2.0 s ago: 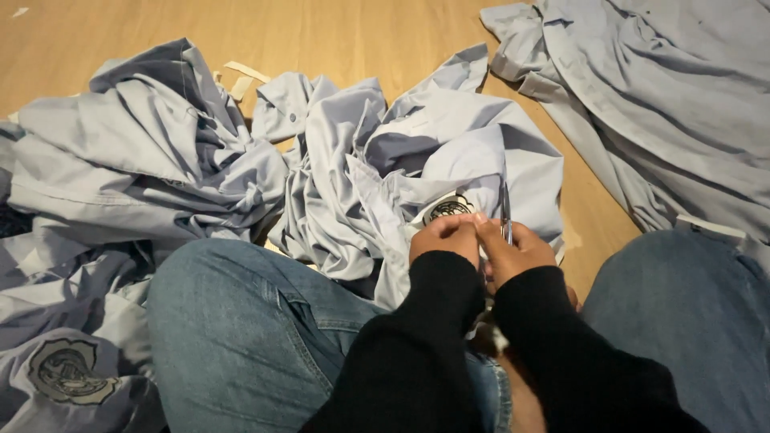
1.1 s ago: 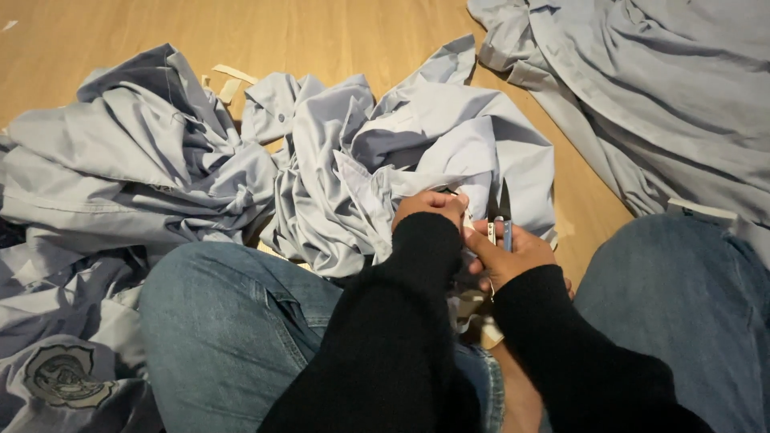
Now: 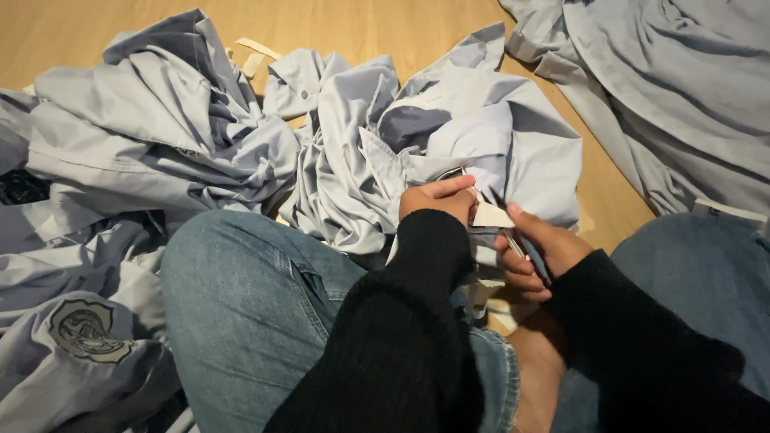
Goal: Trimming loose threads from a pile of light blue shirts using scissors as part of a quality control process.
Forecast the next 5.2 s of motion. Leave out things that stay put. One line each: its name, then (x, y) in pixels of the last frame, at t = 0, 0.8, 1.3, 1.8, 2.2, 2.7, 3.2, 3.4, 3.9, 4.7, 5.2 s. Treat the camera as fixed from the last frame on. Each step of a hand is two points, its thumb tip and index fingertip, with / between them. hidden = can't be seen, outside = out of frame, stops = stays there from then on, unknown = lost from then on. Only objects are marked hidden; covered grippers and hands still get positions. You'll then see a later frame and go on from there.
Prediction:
thread snips with black blades: (515, 233) (516, 238) (523, 232) (514, 233) (513, 233) (504, 230) (503, 228) (505, 229) (502, 232) (517, 221) (506, 182)
left hand: (475, 198)/(471, 184) (477, 197)/(467, 185) (474, 197)/(466, 185) (478, 200)/(467, 188) (476, 199)/(465, 189) (471, 200)/(458, 194) (473, 200)/(458, 198) (472, 200)/(456, 197) (480, 198)/(459, 200) (468, 196)/(460, 192) (469, 197)/(443, 195)
right hand: (514, 198)/(490, 247) (524, 210)/(500, 257) (522, 200)/(506, 249) (510, 203)/(505, 248) (506, 206)/(507, 250) (498, 202)/(499, 245) (495, 198)/(494, 241) (494, 200)/(495, 244) (489, 198)/(488, 242) (512, 180)/(505, 240) (478, 207)/(488, 203)

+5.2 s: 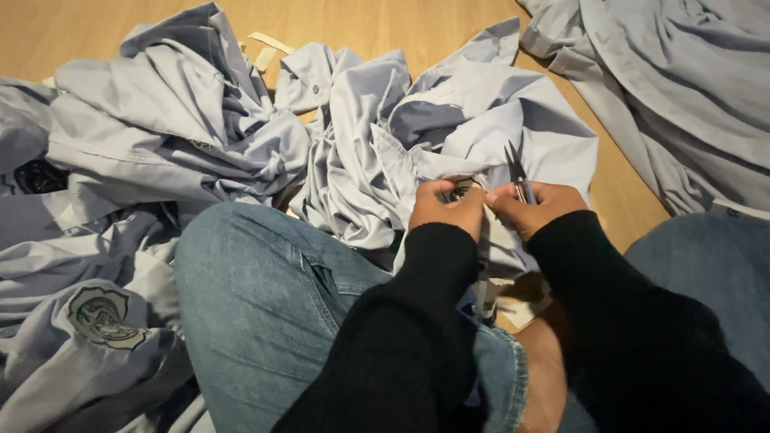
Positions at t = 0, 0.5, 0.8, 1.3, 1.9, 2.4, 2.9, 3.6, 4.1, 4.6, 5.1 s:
thread snips with black blades: (520, 180) (520, 179) (520, 179) (517, 180) (525, 170) (510, 207) (503, 213) (498, 213) (490, 213) (489, 218) (486, 219)
left hand: (482, 194)/(456, 192) (471, 178)/(468, 179) (453, 186)/(456, 194) (468, 177)/(462, 172) (458, 182)/(461, 173) (470, 180)/(462, 163) (467, 192)/(457, 164) (466, 191)/(458, 164) (464, 193)/(459, 164) (460, 198)/(456, 166) (463, 200)/(458, 168)
right hand: (491, 205)/(501, 201) (493, 201)/(500, 193) (490, 201)/(498, 193) (483, 204)/(496, 194) (498, 174)/(503, 205) (515, 179)/(499, 238) (509, 184)/(491, 246) (505, 186)/(487, 245) (491, 185)/(485, 239) (487, 190)/(492, 239) (482, 191)/(486, 238)

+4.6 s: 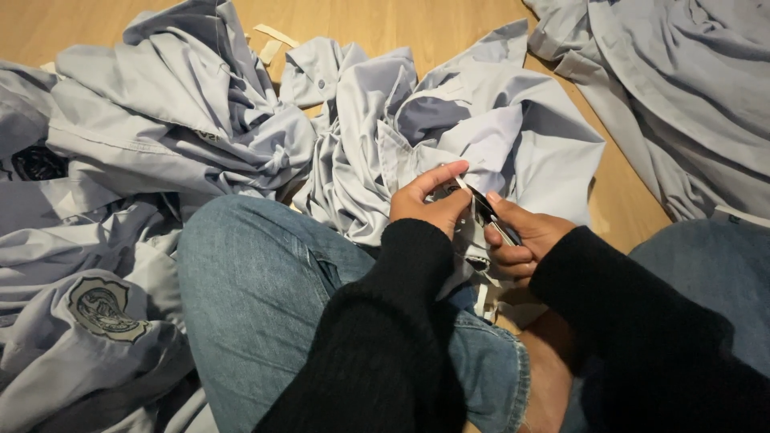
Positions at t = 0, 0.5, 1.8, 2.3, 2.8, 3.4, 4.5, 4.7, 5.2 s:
left hand: (466, 198)/(462, 165) (469, 199)/(464, 167) (469, 205)/(462, 174) (467, 203)/(460, 173) (470, 205)/(460, 177) (471, 205)/(460, 177) (449, 179)/(436, 175) (450, 185)/(437, 186) (441, 187)/(439, 182)

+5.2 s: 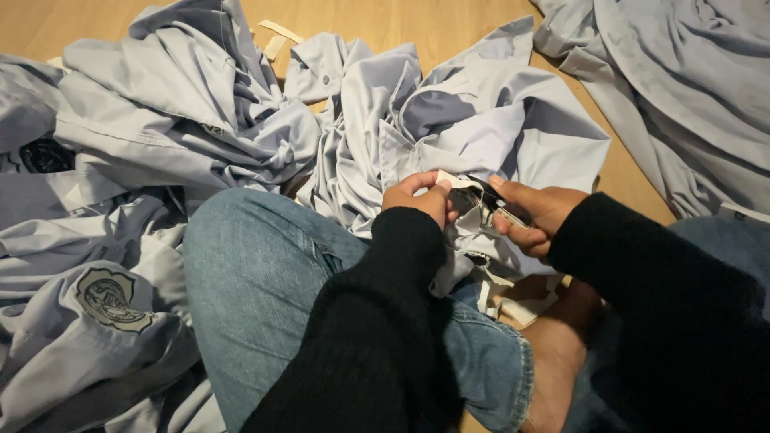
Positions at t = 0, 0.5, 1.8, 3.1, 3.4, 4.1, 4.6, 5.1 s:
thread snips with black blades: (500, 207) (498, 209) (489, 206) (494, 162) (505, 158) (516, 166) (520, 201) (511, 161)
left hand: (445, 183)/(443, 179) (448, 187)/(447, 181) (452, 192)/(446, 186) (508, 210)/(478, 190) (494, 227)/(485, 206) (490, 207)/(477, 221) (466, 183)/(463, 184) (462, 203)/(461, 211)
right hand: (494, 175)/(500, 227) (485, 183)/(494, 231) (480, 186)/(503, 229) (489, 155)/(509, 211) (476, 195)/(517, 167) (507, 193)/(513, 202) (491, 211)/(505, 220) (496, 177)/(500, 200)

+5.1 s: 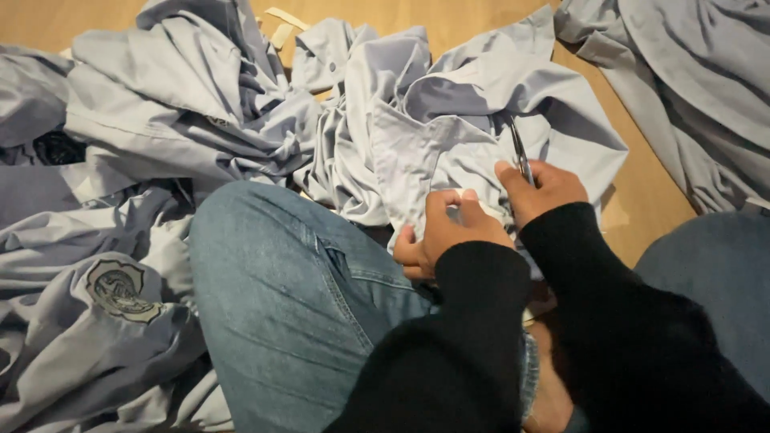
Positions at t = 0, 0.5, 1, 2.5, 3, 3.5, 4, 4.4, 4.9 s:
thread snips with black blades: (521, 154) (513, 177) (560, 183) hidden (486, 238) (490, 238) (477, 236) (480, 242) (482, 243)
light blue shirt: (457, 130) (464, 128) (537, 125) (527, 121) stops
left hand: (469, 198)/(467, 206) (451, 172)/(441, 177) (459, 160)/(454, 163) (445, 193)/(436, 162) (442, 190)/(453, 184) (449, 197)/(456, 175) stops
right hand: (505, 171)/(509, 194) (513, 188)/(517, 201) (547, 191)/(541, 203) (543, 178)/(508, 196) (491, 211)/(468, 264) (492, 205)/(472, 259) (482, 207)/(461, 256) (486, 208)/(464, 257) (490, 209)/(466, 254)

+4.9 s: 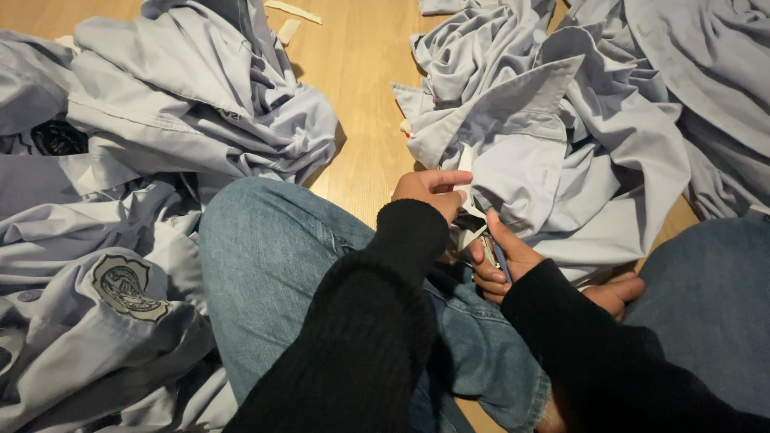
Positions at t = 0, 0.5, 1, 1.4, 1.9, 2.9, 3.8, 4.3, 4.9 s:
thread snips with black blades: (490, 247) (485, 241) (484, 235) (483, 235) (482, 223) (490, 225) (485, 232) stops
right hand: (499, 212)/(474, 257) (494, 212)/(472, 255) (492, 207)/(477, 253) (490, 209)/(472, 255) (490, 198)/(469, 244) (495, 197)/(484, 242) (490, 201)/(477, 250) stops

